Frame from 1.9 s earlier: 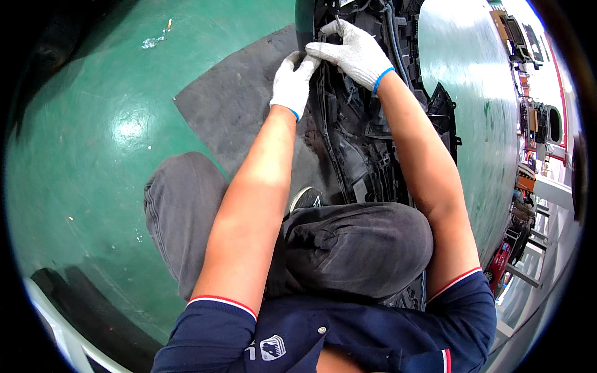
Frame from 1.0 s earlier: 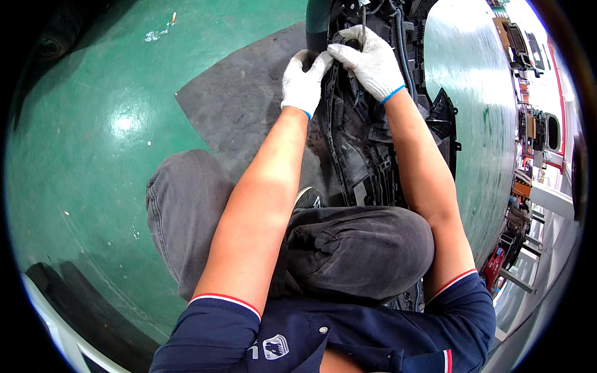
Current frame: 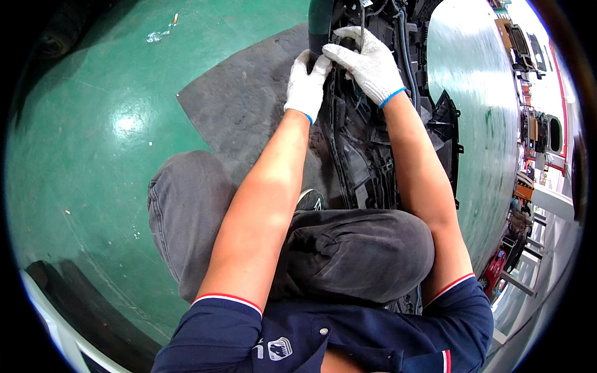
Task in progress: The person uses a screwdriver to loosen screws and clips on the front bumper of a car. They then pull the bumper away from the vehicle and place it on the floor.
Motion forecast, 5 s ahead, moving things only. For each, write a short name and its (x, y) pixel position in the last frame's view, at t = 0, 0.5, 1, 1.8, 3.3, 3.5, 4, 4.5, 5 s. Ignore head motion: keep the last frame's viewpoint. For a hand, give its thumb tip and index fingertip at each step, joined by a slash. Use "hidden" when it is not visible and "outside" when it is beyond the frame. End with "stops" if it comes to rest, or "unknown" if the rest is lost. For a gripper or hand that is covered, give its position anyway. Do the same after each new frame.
black car front bumper: (378, 160) (376, 163) (374, 161) (371, 163) (416, 153) (405, 182) (395, 192) stops
green-handled screwdriver: (363, 35) (360, 45) (362, 44) (355, 49) (378, 109) (355, 159) (333, 180) (334, 245) (317, 241)
left hand: (327, 57)/(313, 52) (320, 55)/(322, 49) (324, 52)/(310, 48) (338, 60)/(321, 45) (336, 57)/(323, 44) (338, 79)/(309, 54) (335, 80)/(318, 64) (328, 95)/(323, 93) (330, 123)/(312, 102)
right hand: (328, 49)/(336, 38) (334, 49)/(335, 34) (343, 46)/(335, 37) (337, 45)/(331, 36) (357, 106)/(353, 108) (340, 164)/(340, 157) (329, 188)/(337, 167) (327, 242)/(331, 236) (309, 256)/(308, 253)

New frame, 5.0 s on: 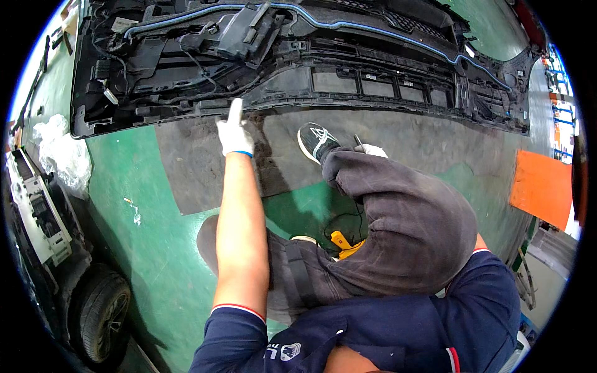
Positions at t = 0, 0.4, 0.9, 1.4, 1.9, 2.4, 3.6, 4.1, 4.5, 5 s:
green-handled screwdriver: (359, 143) (358, 147) (351, 130) (311, 101) (322, 116) (322, 115) stops
left hand: (234, 102)/(217, 107) (239, 106)/(231, 103) (268, 99)/(252, 99) (284, 105)/(268, 97) (291, 100)/(287, 100) (298, 108)/(295, 101) (300, 110)/(298, 105) (304, 114)/(300, 104) (305, 114)/(302, 105) (306, 111)/(296, 99)
right hand: (368, 159)/(367, 156) (360, 159)/(359, 157) (344, 132)/(342, 127) (311, 109)/(312, 103) (319, 119)/(329, 126) (318, 117)/(329, 125) (315, 117)/(321, 121) (312, 115)/(317, 125) stops

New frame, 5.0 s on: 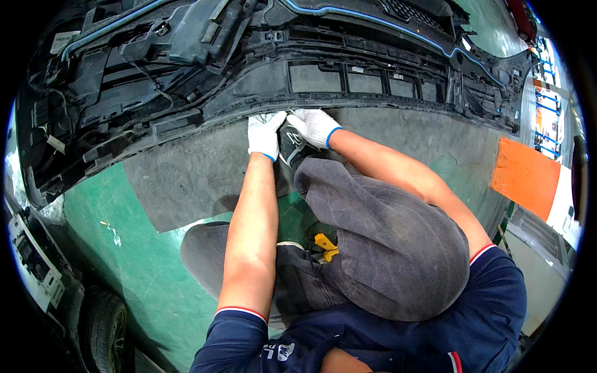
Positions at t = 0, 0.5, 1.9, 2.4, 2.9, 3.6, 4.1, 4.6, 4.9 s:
green-handled screwdriver: (296, 116) hidden (302, 109) (312, 109) (315, 116) (308, 113) (305, 113) (308, 109) (305, 106)
right hand: (287, 118)/(295, 125) (312, 136)/(306, 128) (307, 115)/(307, 117) (317, 116)/(313, 116) (322, 124)/(320, 124) (310, 121)/(306, 117) (306, 118)/(301, 119) (309, 115)/(307, 114) (307, 112)/(311, 111)

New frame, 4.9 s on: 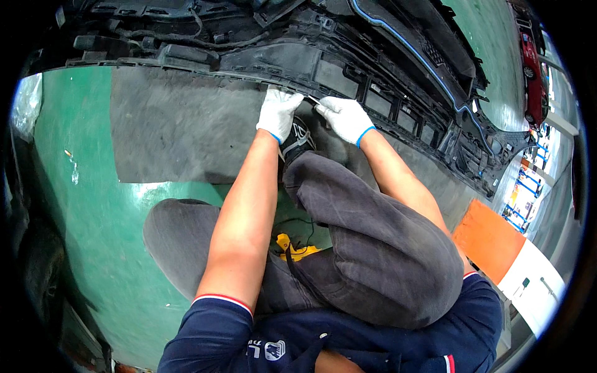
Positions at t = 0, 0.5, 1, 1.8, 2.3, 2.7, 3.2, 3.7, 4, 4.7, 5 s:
black car front bumper: (353, 48) (352, 47) (353, 46) (370, 38) (377, 43) (383, 48) (381, 48) (383, 45) (381, 42) stops
green-handled screwdriver: (319, 103) hidden hidden hidden hidden hidden hidden hidden (330, 94) (329, 106) (324, 105)
left hand: (300, 96)/(288, 73) (300, 95)/(290, 74) (301, 94)/(290, 72) (311, 79)/(297, 50) (317, 75)/(300, 42) (316, 72)/(302, 48) (320, 74)/(305, 43) (322, 73)/(306, 37) (315, 76)/(302, 44) (316, 76)/(298, 41) (314, 74)/(297, 41)
right hand: (319, 109)/(321, 110) (310, 99)/(321, 107) (311, 100)/(321, 108) (317, 103)/(314, 92) (324, 96)/(322, 83) (321, 83)/(314, 91) (323, 83)/(315, 91) (323, 87)/(322, 84) (324, 96)/(323, 90) (319, 104)/(325, 114) (310, 109)/(314, 116)

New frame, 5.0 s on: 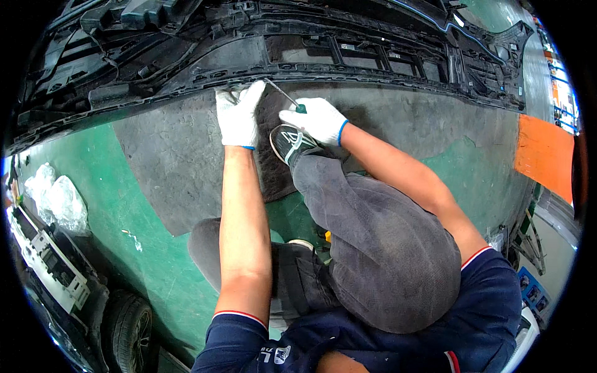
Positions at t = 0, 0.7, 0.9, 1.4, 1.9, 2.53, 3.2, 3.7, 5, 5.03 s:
black car front bumper: (301, 24) (299, 22) (299, 23) (296, 21) (293, 21) (292, 21) (291, 20) stops
green-handled screwdriver: (296, 104) (295, 100) (294, 100) (293, 100) (297, 103) (297, 97) (295, 103) (288, 107) (273, 110) (272, 110)
right hand: (283, 115)/(295, 118) (282, 114)/(296, 117) (280, 110)/(293, 113) (277, 108)/(291, 112) (283, 120)/(300, 123) (286, 108)/(300, 105) (284, 118)/(300, 118) (276, 126)/(295, 133) (260, 126)/(266, 141) (258, 125)/(263, 140)

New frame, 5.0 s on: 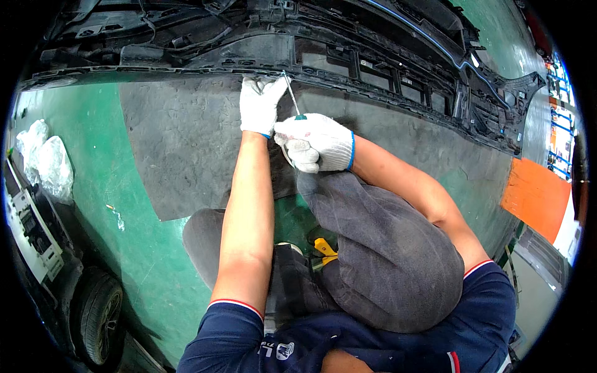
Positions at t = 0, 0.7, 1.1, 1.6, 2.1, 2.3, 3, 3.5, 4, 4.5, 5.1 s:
black car front bumper: (326, 28) (325, 26) (325, 26) (329, 29) (332, 32) (333, 35) (339, 42) (332, 49) (341, 51) (333, 48) (333, 48)
green-handled screwdriver: (298, 114) (294, 114) (301, 110) (306, 116) (311, 121) (314, 136) (323, 138) (324, 141) (354, 170) hidden hidden
left hand: (287, 79)/(272, 63) (286, 78)/(270, 64) (288, 78)/(271, 63) (288, 88)/(276, 74) (292, 97)/(281, 90) (293, 99)/(281, 90) (293, 96)/(277, 83) (293, 104)/(265, 85) (284, 109)/(271, 107) (151, 146)/(155, 148) (173, 319)/(175, 324)
right hand: (281, 125)/(284, 141) (276, 130)/(287, 143) (284, 124)/(298, 130) (291, 128)/(297, 133) (296, 129)/(302, 132) (298, 145)/(300, 149) (309, 149)/(308, 149) (311, 151)/(308, 150) (354, 177)/(358, 174) (365, 119)/(366, 117) (385, 124)/(385, 131)

